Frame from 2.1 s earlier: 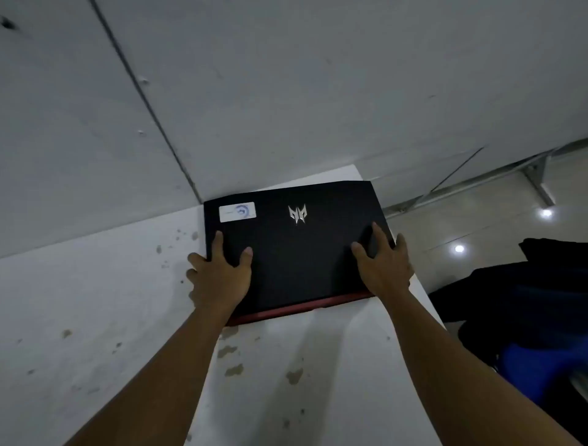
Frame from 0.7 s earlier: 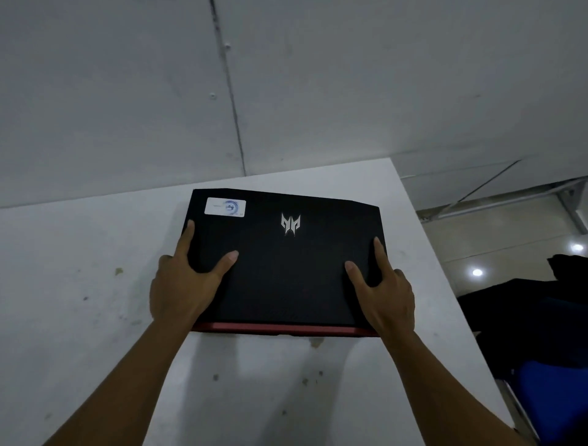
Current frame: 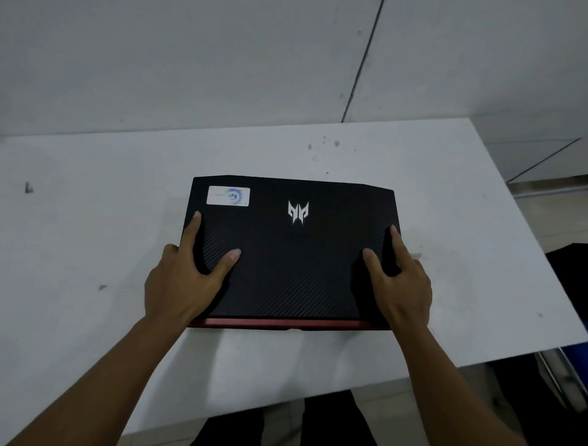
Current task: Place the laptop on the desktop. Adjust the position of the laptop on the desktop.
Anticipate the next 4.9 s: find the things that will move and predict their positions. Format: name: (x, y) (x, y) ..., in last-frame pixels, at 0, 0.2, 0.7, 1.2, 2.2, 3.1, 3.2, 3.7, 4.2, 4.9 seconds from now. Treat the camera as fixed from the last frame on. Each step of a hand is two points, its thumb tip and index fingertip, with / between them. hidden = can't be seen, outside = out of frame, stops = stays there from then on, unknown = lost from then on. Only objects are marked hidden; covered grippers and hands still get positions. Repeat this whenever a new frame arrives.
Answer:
black laptop with red trim: (294, 248) (271, 263) (251, 278) (250, 338) (247, 323) (246, 325) (247, 327) (242, 376) (250, 361) (244, 352)
left hand: (234, 247)/(193, 210) (212, 265)/(168, 228) (196, 291)/(151, 257) (189, 365)/(136, 322) (187, 343)/(144, 304) (187, 351)/(137, 312) (188, 352)/(138, 314) outside/(183, 369) (211, 414)/(189, 339) (261, 404)/(232, 330)
right hand: (372, 249)/(398, 225) (350, 259)/(375, 234) (326, 269)/(346, 243) (330, 329)/(352, 294) (320, 318)/(340, 288) (319, 318)/(340, 285) (319, 320)/(341, 287) (311, 406)/(325, 349) (295, 418)/(327, 347) (304, 395)/(319, 332)

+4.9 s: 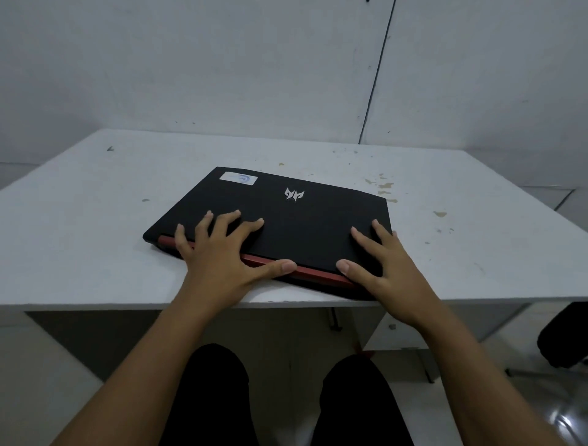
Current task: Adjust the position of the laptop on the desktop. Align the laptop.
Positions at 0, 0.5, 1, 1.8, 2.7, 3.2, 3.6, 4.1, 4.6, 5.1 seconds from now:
black laptop with red trim: (278, 218) (286, 212) (283, 208) (303, 205) (305, 204) (307, 203) (308, 204) (306, 217) (303, 218) (308, 218)
left hand: (292, 263)/(264, 220) (284, 240)/(264, 207) (384, 295)/(306, 220) (331, 301)/(311, 223) (303, 284)/(294, 232) (332, 232)/(283, 217) (313, 232)/(276, 221) (272, 226)/(261, 214) (295, 231)/(260, 217) (296, 222)/(265, 212)
right hand: (341, 261)/(352, 224) (335, 245)/(344, 230) (357, 208)/(368, 196) (373, 225)/(395, 225) (351, 232)/(379, 218) (358, 209)/(370, 201) (361, 207)/(371, 219) (356, 231)/(375, 232) (343, 189)/(360, 178) (351, 190)/(368, 180)

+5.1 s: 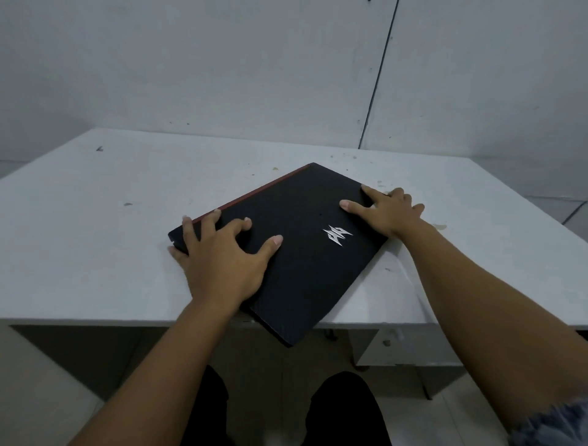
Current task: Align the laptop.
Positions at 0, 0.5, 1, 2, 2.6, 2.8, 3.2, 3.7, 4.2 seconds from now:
black laptop with red trim: (296, 228) (300, 226) (299, 229) (284, 235) (280, 239) (277, 239) (273, 243) (276, 248) (275, 251)
left hand: (279, 234)/(250, 222) (344, 311)/(293, 237) (312, 317)/(285, 242) (253, 241)/(208, 216) (200, 316)/(201, 231) (195, 309)/(196, 226) (193, 310)/(193, 225) (203, 331)/(190, 234) (199, 329)/(185, 241)
right hand: (343, 200)/(364, 188) (346, 203)/(367, 189) (351, 208)/(378, 196) (343, 228)/(379, 210) (353, 247)/(380, 224) (350, 250)/(380, 227) (340, 310)/(373, 253) (344, 334)/(376, 252) (341, 338)/(371, 256)

